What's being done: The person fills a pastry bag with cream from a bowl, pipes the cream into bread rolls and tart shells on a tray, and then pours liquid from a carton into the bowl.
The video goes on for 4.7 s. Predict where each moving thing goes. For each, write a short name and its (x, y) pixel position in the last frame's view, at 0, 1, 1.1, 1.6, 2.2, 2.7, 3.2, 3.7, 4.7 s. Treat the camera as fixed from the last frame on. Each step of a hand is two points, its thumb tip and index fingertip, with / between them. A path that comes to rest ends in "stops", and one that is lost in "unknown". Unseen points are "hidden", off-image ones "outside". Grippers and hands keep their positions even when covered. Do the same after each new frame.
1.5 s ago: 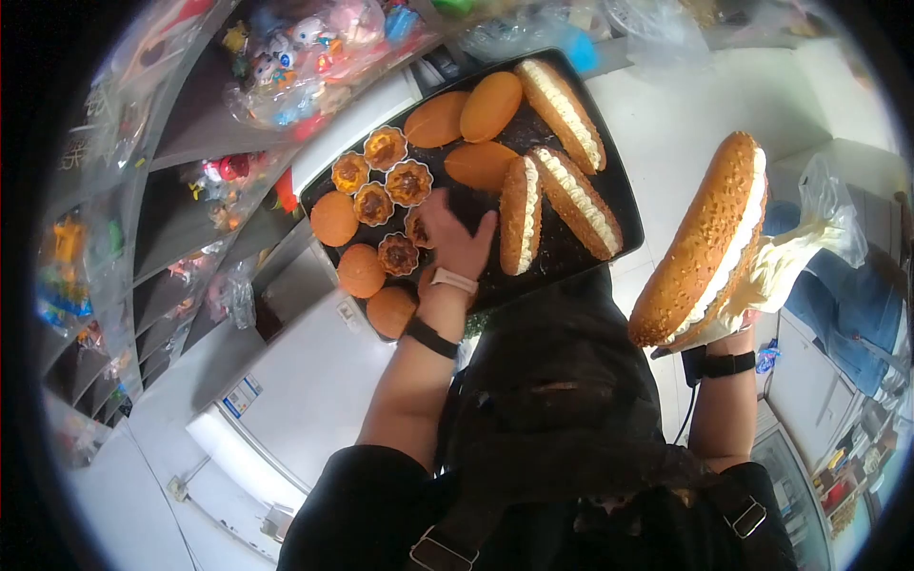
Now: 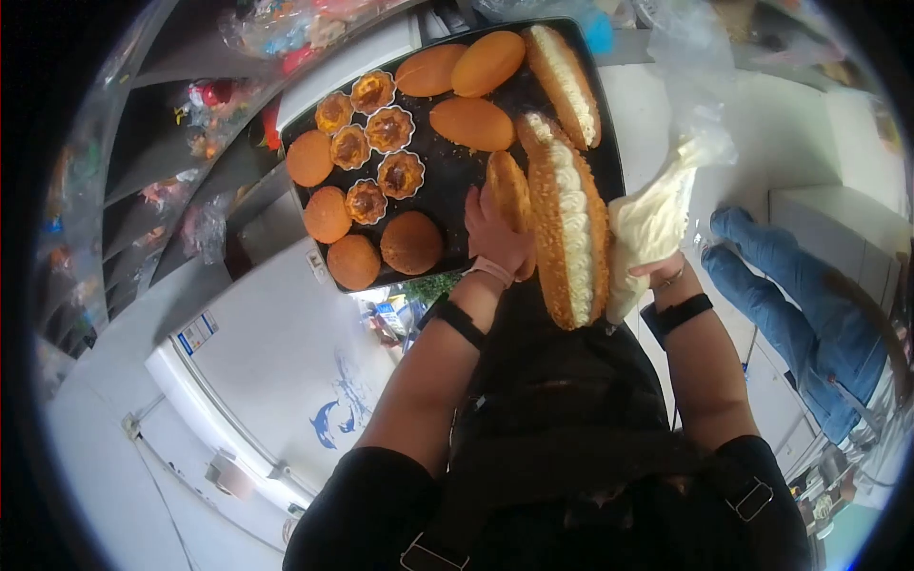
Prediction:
cream-filled long bread roll: (568, 236) (610, 234) (608, 236) (549, 236) (529, 226) (533, 213) (547, 250) stops
cream-filled long bread roll: (510, 207) (466, 223) (469, 223) (481, 203) stops
cream-filled long bread roll: (540, 136) (540, 136) (540, 136) (540, 136) (540, 136) (540, 136) (595, 156) (612, 192) (588, 218)
cream-filled long bread roll: (564, 86) (564, 86) (564, 86) (564, 86) (564, 86) (564, 86) (564, 86) (564, 86) (586, 120)
clear plastic piping bag: (651, 221) (695, 228) (692, 229) (632, 217) (689, 226) (734, 256) (761, 270) (769, 271) (775, 273)
left hand: (531, 225)/(487, 182) (441, 228)/(468, 218) (445, 231)/(463, 223) (491, 225)/(531, 212) (497, 204)/(520, 213) (570, 191)/(513, 157) (585, 173)/(537, 134) (598, 172)/(554, 131) (609, 134)/(548, 87)
right hand: (630, 279)/(621, 214) (668, 293)/(665, 211) (664, 291)/(662, 211) (611, 276)/(595, 218) (666, 269)/(620, 196) (709, 292)/(664, 207) (738, 302)/(699, 217) (747, 305)/(714, 220) (751, 303)/(720, 221)

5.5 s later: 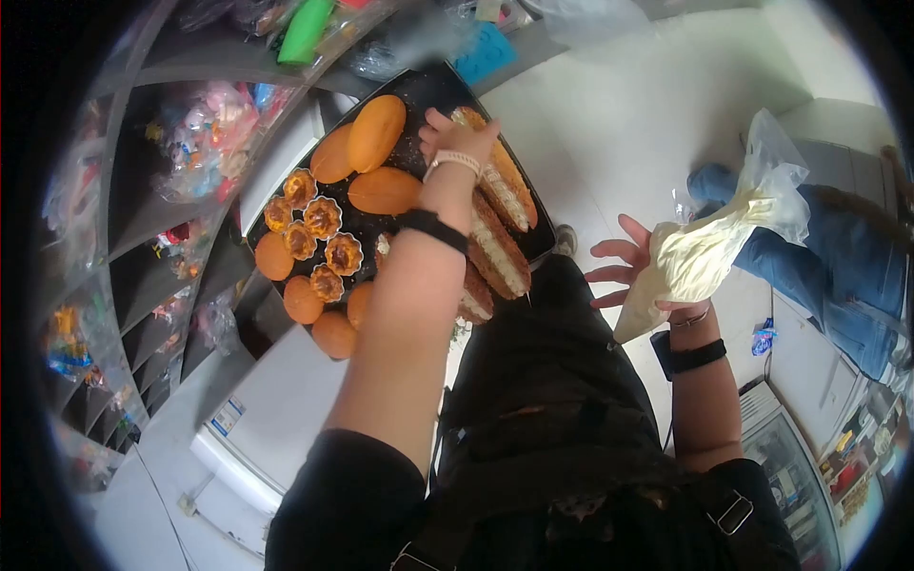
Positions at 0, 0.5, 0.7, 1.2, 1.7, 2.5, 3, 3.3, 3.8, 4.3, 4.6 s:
cream-filled long bread roll: (496, 170) (503, 177) (514, 193) (518, 207) (476, 201) hidden hidden hidden hidden hidden hidden
clear plastic piping bag: (701, 256) (711, 260) (711, 260) (714, 262) (572, 263) (272, 279) (291, 268) (292, 266) (293, 263) (293, 261) (260, 286)
left hand: (497, 130)/(427, 112) (503, 138)/(426, 107) (521, 149)/(445, 113) (523, 159)/(456, 111) (598, 296)/(609, 225) (267, 298)/(264, 295) (278, 284)/(276, 282) (281, 284)/(278, 280) (283, 287)/(279, 284) (276, 287)/(273, 285) (225, 312)/(225, 309)
right hand: (668, 305)/(615, 216) (680, 306)/(632, 217) (682, 303)/(637, 213) (685, 305)/(636, 218) (541, 331)/(523, 292) (263, 268)/(275, 258) (288, 252)/(308, 259) (287, 247)/(306, 257) (288, 241)/(306, 253) (293, 239)/(309, 248) (250, 273)/(252, 262)

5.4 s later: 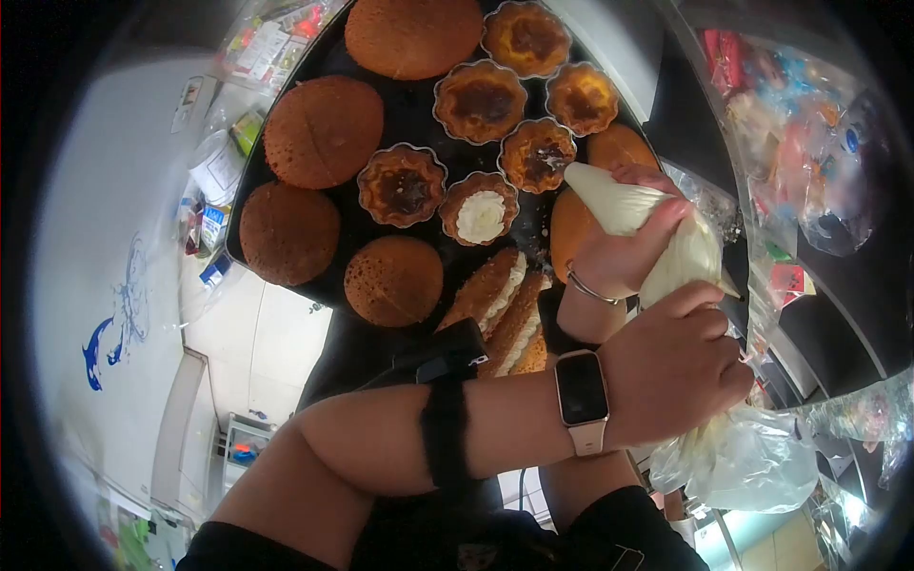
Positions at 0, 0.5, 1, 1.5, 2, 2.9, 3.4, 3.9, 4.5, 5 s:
clear plastic piping bag: (680, 257) (678, 267) (679, 269) (725, 189) (725, 190) (728, 186) (588, 183) (531, 227) (538, 233) (644, 143)
left hand: (717, 387)/(715, 383) (716, 398)/(716, 392) (718, 405)/(719, 395) (737, 335)/(741, 317) (750, 327)/(743, 313) (782, 257)/(802, 189) (734, 436)/(730, 414) (672, 423)/(672, 398) (675, 432)/(679, 405) (740, 364)/(743, 344)
right hand: (694, 205)/(645, 180) (694, 220)/(642, 216) (698, 224)/(648, 221) (744, 134)/(689, 130) (751, 143)/(698, 142) (756, 173)/(740, 163) (576, 159)/(530, 107) (514, 188)/(464, 210) (520, 181)/(475, 225) (659, 90)/(590, 89)

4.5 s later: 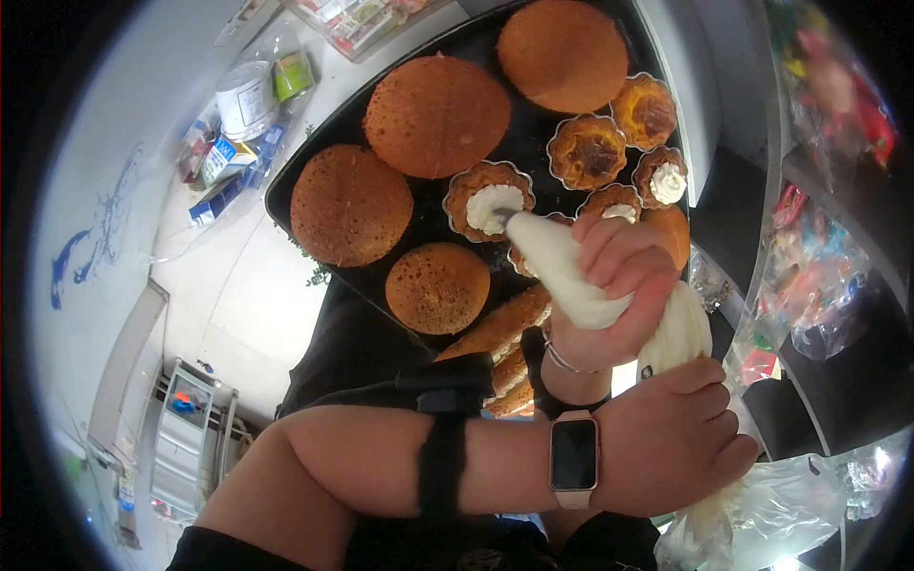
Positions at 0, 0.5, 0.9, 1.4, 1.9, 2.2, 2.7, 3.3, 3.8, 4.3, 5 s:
clear plastic piping bag: (661, 314) (739, 270) (740, 276) (752, 271) (743, 285) (754, 275) (779, 240) (786, 247) (745, 347) (576, 543) outside
left hand: (707, 467)/(716, 450) (753, 428)/(759, 416) (747, 420)/(756, 410) (760, 417)/(765, 405) (796, 485)/(809, 461) (779, 480)/(782, 465) (805, 393)/(811, 377) (805, 399)/(809, 383) (773, 416)/(801, 419) outside outside
right hand: (677, 280)/(621, 294) (758, 232)/(714, 208) (771, 235)/(717, 233) (773, 223)/(724, 238) (804, 321)/(789, 264) (797, 270)/(777, 209) (810, 201)/(769, 187) (808, 198)/(767, 207) (756, 442)/(761, 398) (584, 569)/(600, 550) outside

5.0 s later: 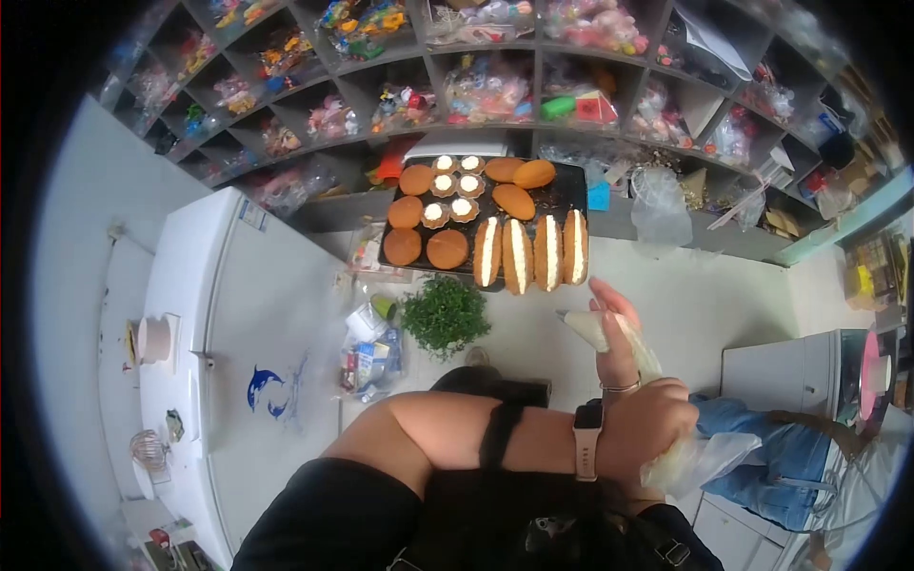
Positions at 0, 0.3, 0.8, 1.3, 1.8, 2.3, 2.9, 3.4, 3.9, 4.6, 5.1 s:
clear plastic piping bag: (636, 354) (661, 354) (606, 332) (579, 355) (595, 437) outside outside outside outside hidden hidden
left hand: (669, 463)/(676, 442) (615, 371)/(620, 326) (380, 321)/(382, 324) (363, 305)/(362, 311) (412, 362)/(419, 359) (496, 378)/(492, 372) (650, 474)/(645, 468) outside unknown
right hand: (615, 312)/(601, 294) (657, 332)/(633, 339) (632, 312)/(606, 316) (610, 341)/(583, 333) (629, 434)/(605, 430) outside outside outside outside unknown

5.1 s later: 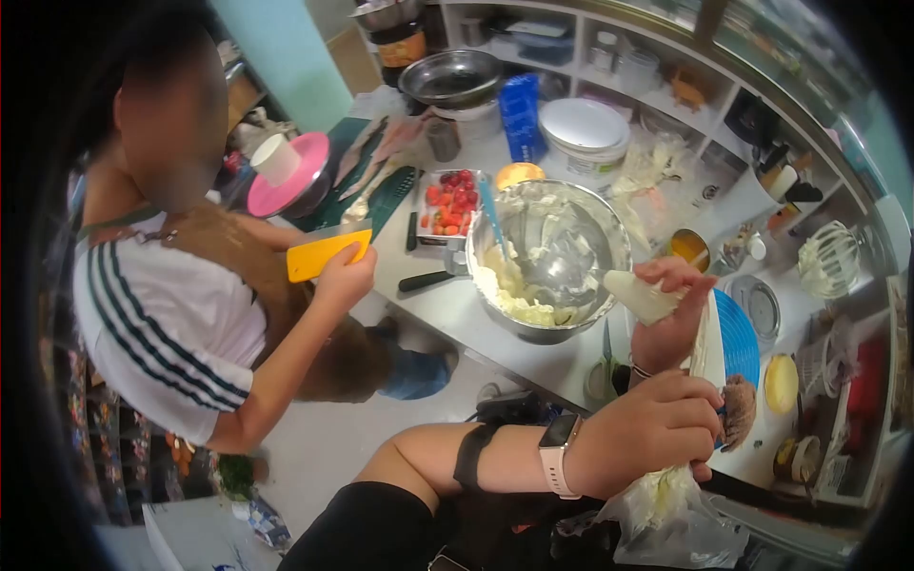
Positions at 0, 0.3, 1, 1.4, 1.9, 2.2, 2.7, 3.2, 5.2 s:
clear plastic piping bag: (694, 335) (667, 316) (610, 283) (621, 328) (610, 352) (609, 360) (608, 360) (417, 318) hidden
left hand: (696, 470)/(694, 452) (670, 433)/(661, 412) (657, 392)/(655, 378) (661, 460)/(650, 432) (647, 491)/(642, 471) (632, 519)/(647, 503) (616, 511)/(628, 488) (258, 287)/(322, 349) (481, 432)/(477, 419)
right hand: (711, 282)/(665, 288) (675, 257)/(638, 286) (636, 276)/(626, 258) (607, 250)/(593, 241) (586, 256)/(574, 252) (584, 259)/(574, 241) (588, 273)/(595, 232) (580, 334)/(606, 257) (673, 532)/(674, 535)

